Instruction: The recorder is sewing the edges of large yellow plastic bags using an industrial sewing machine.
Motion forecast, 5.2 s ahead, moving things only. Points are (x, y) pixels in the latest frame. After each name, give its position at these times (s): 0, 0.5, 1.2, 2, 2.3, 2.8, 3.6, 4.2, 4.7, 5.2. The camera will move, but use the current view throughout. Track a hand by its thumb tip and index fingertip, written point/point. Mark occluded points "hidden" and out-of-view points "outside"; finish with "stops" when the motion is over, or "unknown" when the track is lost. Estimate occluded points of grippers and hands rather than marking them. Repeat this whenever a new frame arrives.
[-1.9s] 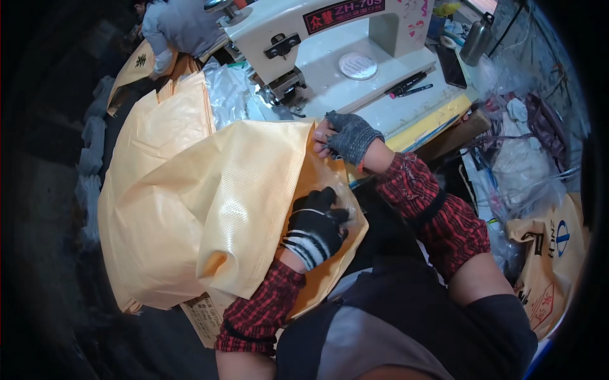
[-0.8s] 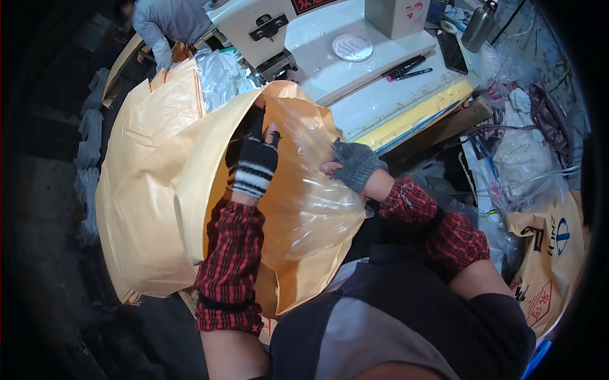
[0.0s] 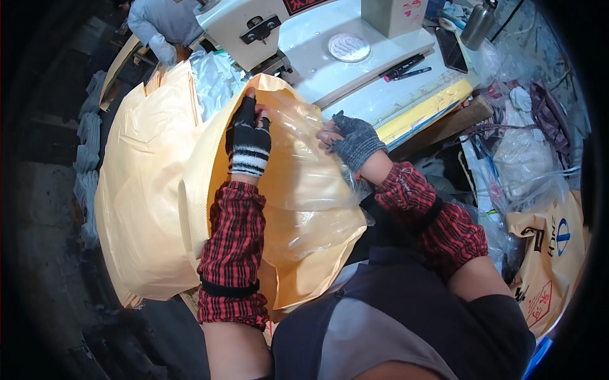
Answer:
yellow woven plastic bag with clear liner: (271, 195) (260, 192) (215, 197) (198, 242) (230, 212) (235, 209) (254, 201) (252, 187) (237, 177) (212, 165)
left hand: (264, 112)/(253, 91) (241, 104)/(237, 94) (160, 163)/(165, 155) (152, 112)/(148, 111) (202, 97)/(201, 103) (213, 97)/(213, 107) (246, 96)/(247, 97) (250, 83)/(248, 83) (231, 81)/(230, 74) (255, 216)/(251, 215)
right hand: (321, 136)/(324, 131) (315, 119)/(329, 105) (303, 131)/(313, 125) (298, 249)/(295, 235) (316, 207)/(323, 197) (312, 182)/(315, 173) (358, 192)/(342, 164) (342, 178)/(330, 153) (306, 160)/(294, 132) (299, 151)/(281, 123)

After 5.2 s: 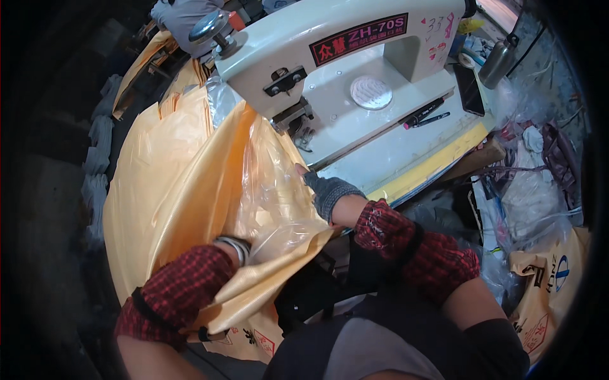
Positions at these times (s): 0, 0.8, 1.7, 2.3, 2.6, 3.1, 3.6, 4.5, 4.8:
yellow woven plastic bag with clear liner: (228, 204) (234, 221) (247, 247) (245, 229) (248, 237) (250, 232) (249, 224) (223, 160) (244, 195)
left hand: (268, 253)/(264, 251) (340, 274)/(336, 259) (357, 329)/(356, 324) (374, 326)/(354, 319) (376, 327)/(368, 320) (386, 312)/(379, 308) (388, 315)/(385, 307) (267, 237)/(256, 215) (361, 290)/(354, 283)
right hand: (316, 199)/(300, 169) (318, 214)/(314, 170) (316, 223)/(314, 180) (333, 245)/(318, 242) (273, 189)/(270, 173) (324, 204)/(321, 165) (327, 205)/(324, 170) (309, 182)/(310, 157) (313, 184)/(307, 156)

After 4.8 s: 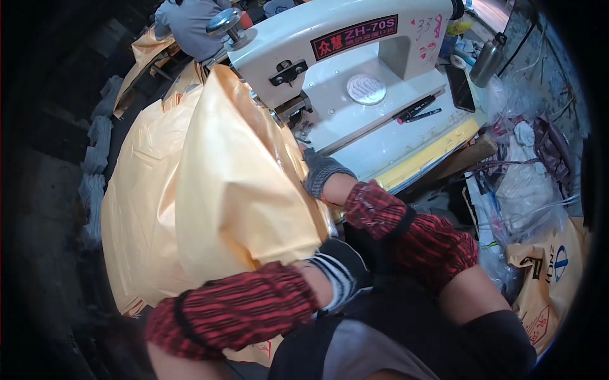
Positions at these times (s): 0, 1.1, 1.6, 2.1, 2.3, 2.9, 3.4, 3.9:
yellow woven plastic bag with clear liner: (243, 185) (242, 201) (231, 192) (233, 199) (230, 207) (229, 202) stops
left hand: (358, 279)/(350, 273) (329, 311)/(322, 308) (305, 279)/(297, 265) (310, 271)/(289, 257) (302, 225)/(285, 208) (301, 191)/(299, 194) (336, 251)/(333, 251) (322, 246)/(310, 235)
right hand: (309, 175)/(303, 149) (322, 199)/(318, 164) outside (351, 334)/(333, 324) (322, 250)/(334, 230) (323, 277)/(327, 253) (337, 254)/(326, 225) (324, 211)/(325, 189)

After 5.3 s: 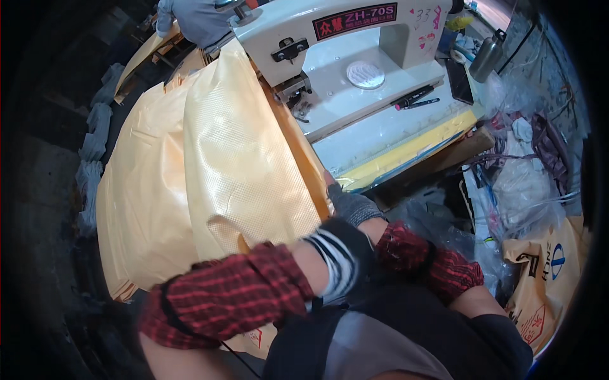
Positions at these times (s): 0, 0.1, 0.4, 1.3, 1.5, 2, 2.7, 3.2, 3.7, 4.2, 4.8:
yellow woven plastic bag with clear liner: (243, 166) (227, 154) (225, 137) (215, 176) (218, 181) (219, 179) (226, 178) (217, 181) (215, 184) (218, 183) (222, 183)
left hand: (347, 260)/(342, 252) (301, 216)/(294, 206) (272, 237)/(262, 224) (280, 202)/(266, 183) (293, 228)/(269, 209) (281, 191)/(288, 166) (296, 182)/(291, 184) (318, 218)/(305, 214) (312, 236)/(309, 229) (329, 261)/(334, 252) (327, 232)/(313, 233)
right hand: (330, 207)/(332, 178) (328, 225)/(325, 188) (326, 212)/(317, 174) (311, 236)/(315, 216) (317, 238)/(319, 215) (300, 197)/(317, 174) (321, 240)/(321, 217) (297, 181)/(314, 142) (313, 194)/(314, 147) (315, 199)/(321, 176) (323, 205)/(327, 183)

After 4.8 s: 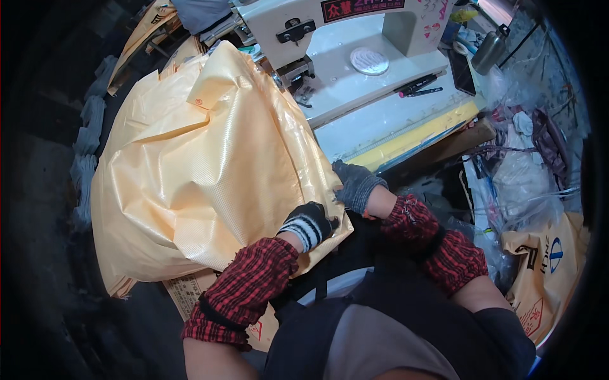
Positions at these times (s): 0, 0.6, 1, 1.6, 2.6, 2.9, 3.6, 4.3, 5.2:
yellow woven plastic bag with clear liner: (226, 166) (234, 159) (231, 176) (235, 181) (220, 166) (218, 168) (216, 163) (200, 146) (182, 155)
left hand: (335, 219)/(320, 220) (354, 239)/(349, 232) (275, 160)/(262, 150) (329, 241)/(331, 246) (303, 166)/(301, 158) (311, 161)/(306, 157) (361, 210)/(336, 197) (329, 184)/(324, 178) (295, 149)/(292, 147)
right hand: (331, 191)/(335, 169) (333, 187)/(336, 159) (333, 195)/(327, 162) (296, 136)/(301, 124) (336, 208)/(327, 191) (332, 212)/(328, 191) (317, 157)/(316, 152) (302, 155)/(311, 145) (273, 108)/(278, 98)

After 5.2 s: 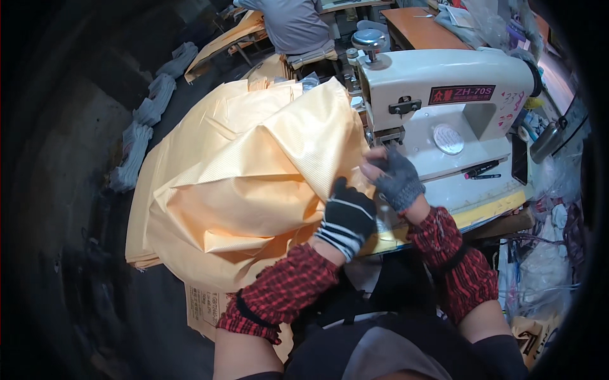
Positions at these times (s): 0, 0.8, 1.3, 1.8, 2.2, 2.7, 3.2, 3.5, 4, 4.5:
yellow woven plastic bag with clear liner: (266, 180) (273, 207) (209, 128) (165, 237) (191, 261) (200, 247) (215, 248) (227, 247) (249, 243) (224, 263)
left hand: (369, 207)/(367, 204) (190, 201)/(180, 190) unknown

